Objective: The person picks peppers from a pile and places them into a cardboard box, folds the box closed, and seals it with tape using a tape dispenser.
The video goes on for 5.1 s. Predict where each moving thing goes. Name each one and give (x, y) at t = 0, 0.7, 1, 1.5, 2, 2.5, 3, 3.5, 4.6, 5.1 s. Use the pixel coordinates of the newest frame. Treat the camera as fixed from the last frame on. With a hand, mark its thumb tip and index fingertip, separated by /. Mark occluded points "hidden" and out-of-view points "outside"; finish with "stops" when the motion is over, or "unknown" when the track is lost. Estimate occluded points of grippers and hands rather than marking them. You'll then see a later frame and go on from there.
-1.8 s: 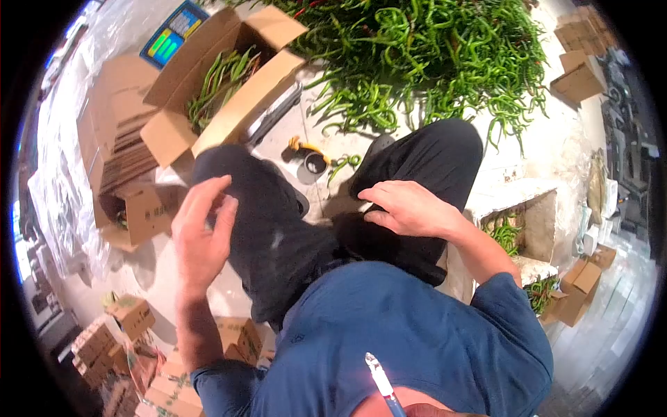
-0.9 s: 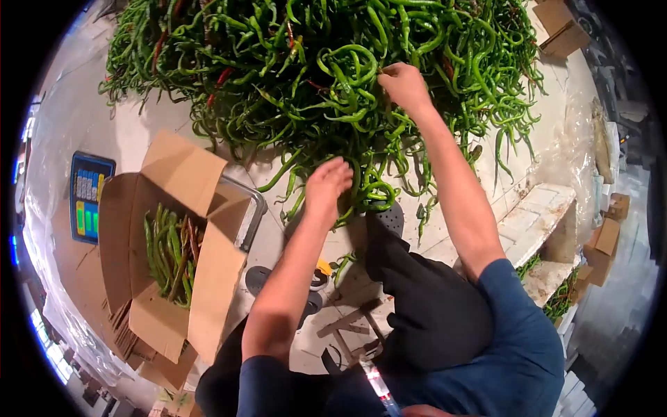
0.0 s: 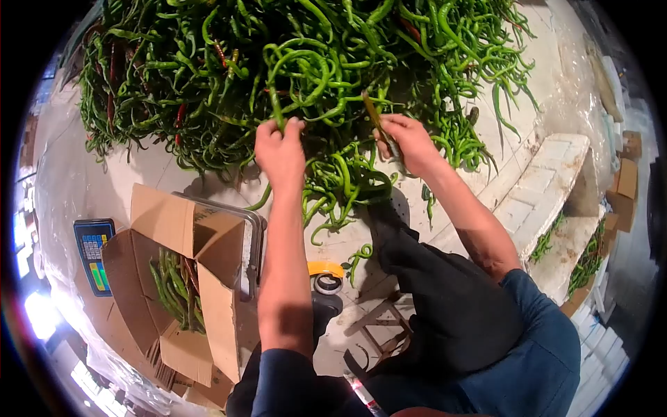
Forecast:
bunch of green and brown peppers: (276, 107) (259, 147) (277, 189) (267, 181) (286, 156) (312, 225) (320, 228) (363, 223) (379, 205) (376, 193)
brown pepper with red tip: (278, 92) (278, 92) (283, 96) (317, 127) (315, 144) (308, 211) (304, 206) (345, 203) (370, 192) (366, 191)
curled olive-green pepper: hidden hidden hidden hidden hidden hidden hidden (478, 144) (440, 145) (399, 184)
left hand: (294, 121)/(283, 121) (286, 156)/(286, 157) (305, 197)/(300, 196) (305, 195)/(295, 186) (300, 166)/(304, 158) (301, 207)/(313, 188) (311, 216)/(322, 199) (353, 206)/(358, 195) (377, 186)/(381, 183) (362, 165)/(365, 162)
right hand: (383, 123)/(374, 122) (343, 159)/(330, 143) (293, 111)/(293, 103) (320, 134)/(313, 122) (349, 192)/(343, 185) (397, 199)/(392, 187) (485, 145)/(489, 147) (473, 138)/(474, 145) (451, 157)/(450, 149) (416, 191)/(412, 184)

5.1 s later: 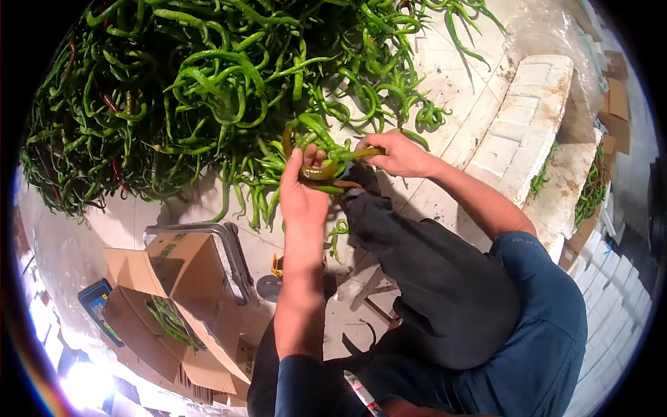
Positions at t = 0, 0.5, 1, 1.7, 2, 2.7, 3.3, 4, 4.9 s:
bunch of green and brown peppers: (318, 177) (301, 212) (290, 213) (270, 224) (281, 220) (247, 162) (275, 169) (258, 198) (256, 196)
brown pepper with red tip: (307, 177) (293, 215) (270, 208) (259, 228) (263, 220) (240, 156) (280, 164) (258, 198) (254, 200)
curled olive-green pepper: (344, 158) (315, 188) (308, 204) (261, 199) (292, 206) hidden hidden (258, 183) (262, 177)
long red-orange pepper: hidden hidden hidden outside outside (279, 151) (290, 140) (596, 145) hidden
left hand: (292, 152)/(298, 146) (269, 181)/(287, 179) (279, 201)/(278, 179) (247, 226)/(237, 182) (272, 210)/(272, 186) (258, 141)/(263, 120) (220, 152)/(237, 141) (211, 195)/(220, 158) (220, 194)/(230, 154)
right hand: (367, 159)/(361, 152) (499, 121)/(500, 104) (381, 139)/(377, 126) outside outside (335, 183)/(325, 165) (361, 136)/(333, 134) (589, 149)/(585, 146) (301, 184)/(282, 172)

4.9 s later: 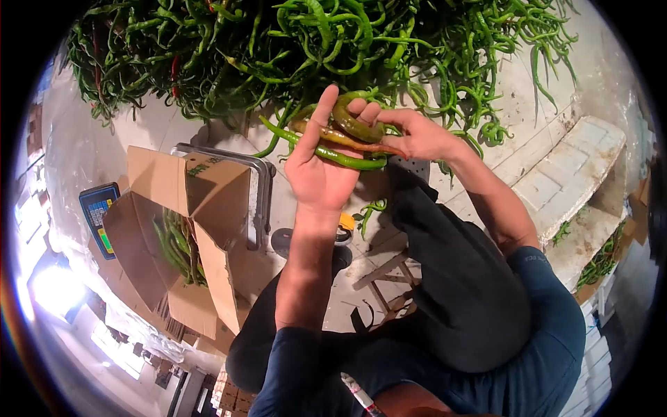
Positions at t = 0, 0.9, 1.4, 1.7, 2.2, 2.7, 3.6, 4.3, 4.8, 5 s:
bunch of green and brown peppers: (339, 138) (371, 126) (384, 131) (335, 150) (361, 155) (325, 160) (345, 114) (313, 126) (303, 126) (315, 134)
brown pepper with red tip: (342, 139) (364, 119) (397, 116) (594, 118) hidden hidden hidden hidden hidden hidden
curled olive-green pepper: (352, 122) (383, 108) (407, 100) (612, 135) hidden hidden hidden hidden hidden hidden
hooked brown pepper: hidden hidden hidden hidden hidden hidden outside (303, 112) (293, 118) (305, 130)
left hand: (308, 120)/(333, 85) (397, 155)/(380, 97) (409, 154)/(409, 108) (314, 136)/(337, 77) (341, 115)/(372, 90) (291, 130)/(310, 129) (349, 89)/(351, 65) (274, 81)/(297, 61) (269, 103)/(281, 85) (296, 119)/(298, 105)
right hand: (383, 144)/(365, 127) (394, 145)/(387, 146) (417, 134)/(411, 137) (591, 156)/(586, 150) (594, 198)/(600, 193) outside outside outside unknown

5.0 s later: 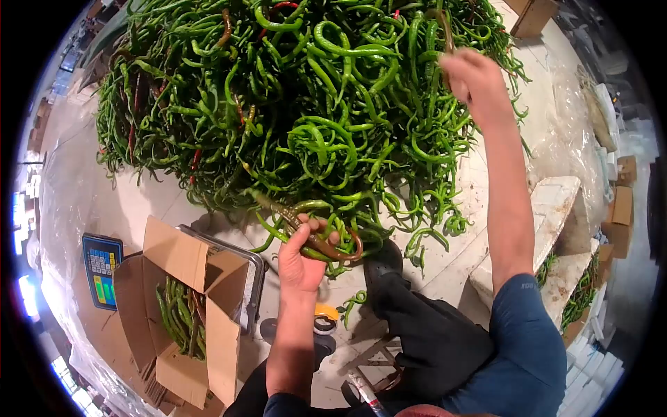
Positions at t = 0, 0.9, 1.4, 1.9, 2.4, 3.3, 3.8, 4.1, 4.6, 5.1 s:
bunch of green and brown peppers: (318, 240) (308, 260) (296, 278) (243, 227) (262, 224) (282, 243) (293, 244) (291, 245) (295, 245) (297, 246)
hooked brown pepper: (315, 238) (309, 274) (290, 292) (223, 236) (237, 231) (259, 249) (270, 249) hidden hidden hidden
curved glossy brown pepper: hidden (227, 37) (249, 2) (226, 206) (241, 203) (270, 226) (281, 226) (280, 224) (285, 224) (289, 226)
left hand: (305, 228)/(306, 217) (308, 250)/(311, 236) (298, 277)/(299, 268) (247, 221)/(249, 203) (254, 211)/(257, 206) (274, 232)/(279, 227) (285, 234)/(290, 228) (285, 231)/(289, 228) (290, 235)/(294, 232) (291, 235)/(299, 235)
right hand: (443, 62)/(445, 69) (224, 32)/(231, 32) (257, 11)/(246, 13) (302, 222)/(281, 211) (282, 22)/(285, 3) (274, 12)/(287, 7) (309, 11)/(307, 4) (288, 26)/(291, 26) outside outside

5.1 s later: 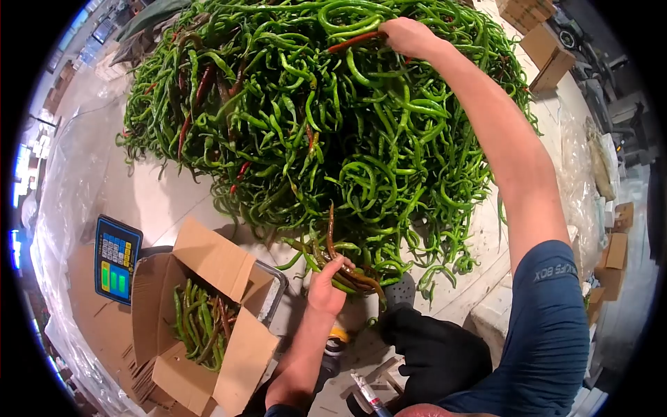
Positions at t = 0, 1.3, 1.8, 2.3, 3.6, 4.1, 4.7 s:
bunch of green and brown peppers: (339, 269) (351, 274) (356, 271) (356, 277) (66, 361) (208, 324) (208, 324)
hooked brown pepper: hidden (366, 277) (381, 272) hidden hidden hidden hidden
curved glossy brown pepper: (333, 250) (373, 268) (387, 264) (386, 277) hidden hidden hidden
long bent reddish-brown pepper: hidden (419, 200) (423, 202) (569, 294) hidden hidden hidden
red pepper with green stem: (354, 41) (459, 211) (452, 218) (569, 298) hidden hidden hidden
left hand: (335, 258)/(341, 259) (360, 257)/(367, 254) (370, 252)/(376, 248) (372, 264)/(376, 262) unknown
right hand: (393, 39)/(386, 36) (444, 232)/(436, 230) (441, 237)/(430, 235) (563, 305)/(561, 303) (390, 287)/(387, 282) (378, 308)/(376, 298) (314, 273)/(312, 261)

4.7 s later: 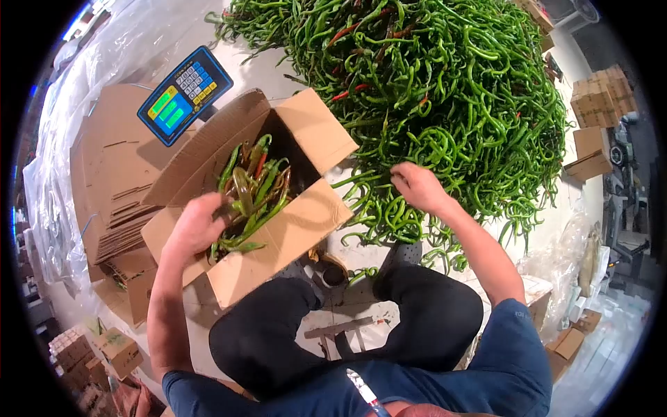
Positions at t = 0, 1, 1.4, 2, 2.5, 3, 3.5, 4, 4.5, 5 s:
long dark red pepper: (349, 30) (349, 30) (349, 30) (385, 8) (374, 28) (385, 39) (394, 36) (375, 10) (391, 91) (434, 152)
slender dark brown pepper: hidden (419, 43) (408, 44) (411, 45) (415, 78) (415, 78) (415, 78) (415, 78) (415, 78) hidden
dark green pepper: hidden hidden hidden hidden hidden hidden hidden (412, 27) (413, 115) (438, 149)
long olive-brown pepper: hidden hidden hidden hidden hidden hidden hidden (420, 47) (472, 75) (443, 138)
left hand: (228, 217)/(228, 204) (352, 235)/(351, 215) (383, 75)/(381, 67) (379, 19)/(371, 14) (381, 32)/(378, 23) (394, 39)/(393, 36) (420, 26)/(408, 24) outside (398, 82)/(414, 91) (433, 128)/(443, 140)
right hand: (396, 180)/(395, 173) (425, 60)/(432, 63) (420, 68)/(426, 68) (424, 76)/(425, 75) (435, 70)/(437, 73) (407, 140)/(409, 134) (450, 90)/(450, 87) (429, 36)/(425, 36) (482, 101)/(481, 99) (440, 160)/(439, 156)

